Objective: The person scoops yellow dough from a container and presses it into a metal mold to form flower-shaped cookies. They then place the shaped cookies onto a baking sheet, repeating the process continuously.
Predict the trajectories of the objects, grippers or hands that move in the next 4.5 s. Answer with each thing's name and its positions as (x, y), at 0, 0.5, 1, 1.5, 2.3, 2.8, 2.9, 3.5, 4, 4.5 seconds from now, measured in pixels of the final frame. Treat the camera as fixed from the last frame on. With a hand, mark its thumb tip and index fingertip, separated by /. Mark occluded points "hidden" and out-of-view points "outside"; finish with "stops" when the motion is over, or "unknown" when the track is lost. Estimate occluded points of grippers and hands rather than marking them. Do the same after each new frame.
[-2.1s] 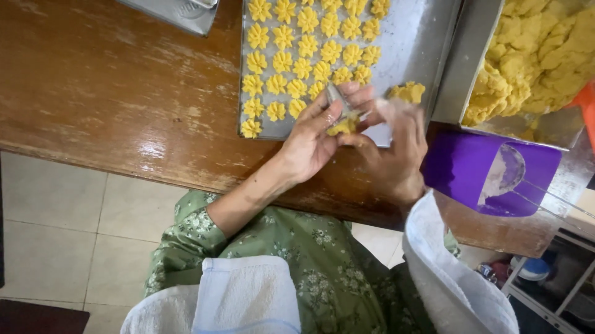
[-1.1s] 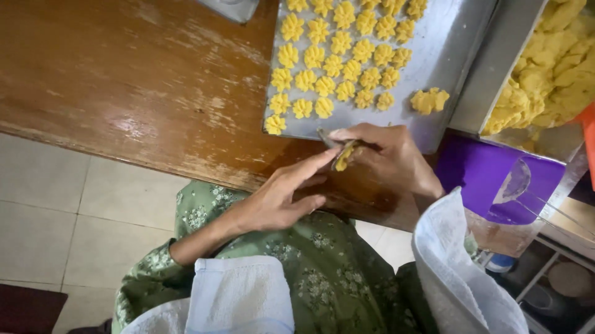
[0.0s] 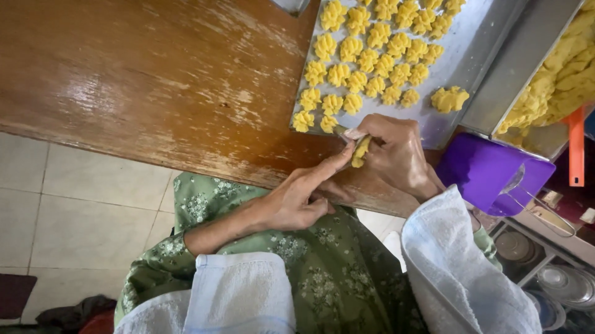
metal cone-shaped cookie mold: (351, 138) (351, 141) (353, 145) (412, 146) (472, 122) (447, 104) (437, 102) (445, 99) (447, 98) (458, 107)
small wad of yellow dough: (360, 153) (360, 153) (363, 159) (428, 157) (478, 142) (473, 116) (471, 115) (460, 106) (450, 113) (469, 112)
left hand: (324, 200)/(353, 147) (325, 201)/(353, 146) (325, 207)/(353, 154) (396, 171)/(404, 125) (466, 124)/(470, 103) (456, 107)/(460, 88) (446, 111)/(448, 88) (433, 90)/(442, 75) (447, 91)/(454, 81) (457, 102)/(459, 89)
right hand: (364, 135)/(351, 139) (351, 134)/(355, 140) (341, 147)/(356, 147) (408, 128)/(426, 130) (484, 117)/(500, 110) (497, 96)/(509, 94) (491, 93)/(496, 87) (474, 116)/(499, 84) (442, 130)/(464, 112) (474, 118)/(481, 116)

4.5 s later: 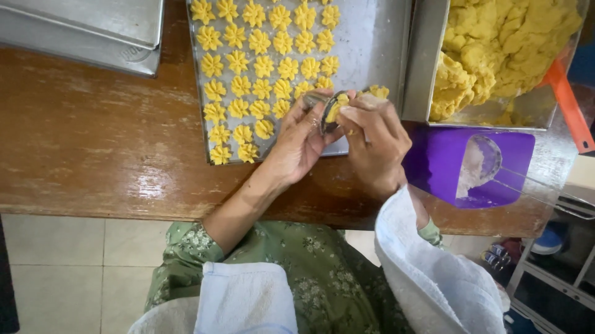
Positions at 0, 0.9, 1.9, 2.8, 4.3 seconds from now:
metal cone-shaped cookie mold: (324, 107) (341, 126) (354, 138) (335, 127) (333, 129)
small wad of yellow dough: (337, 109) (350, 143) (361, 154) (344, 142) (340, 143)
left hand: (321, 103)/(330, 91) (338, 120)/(352, 97) (351, 141)/(362, 116) (329, 129)/(342, 102) (319, 134)/(322, 100)
right hand: (337, 113)/(344, 110) (341, 144)/(346, 117) (469, 157)/(478, 155) (383, 165)/(376, 166) (341, 148)/(349, 127)

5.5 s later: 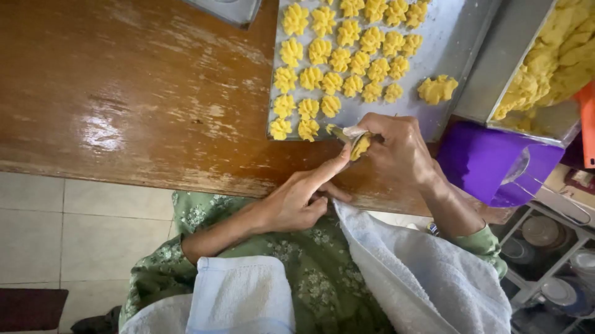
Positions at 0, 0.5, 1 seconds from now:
right hand: (366, 138)/(353, 140) (351, 139)/(357, 142) (366, 142)/(360, 140)

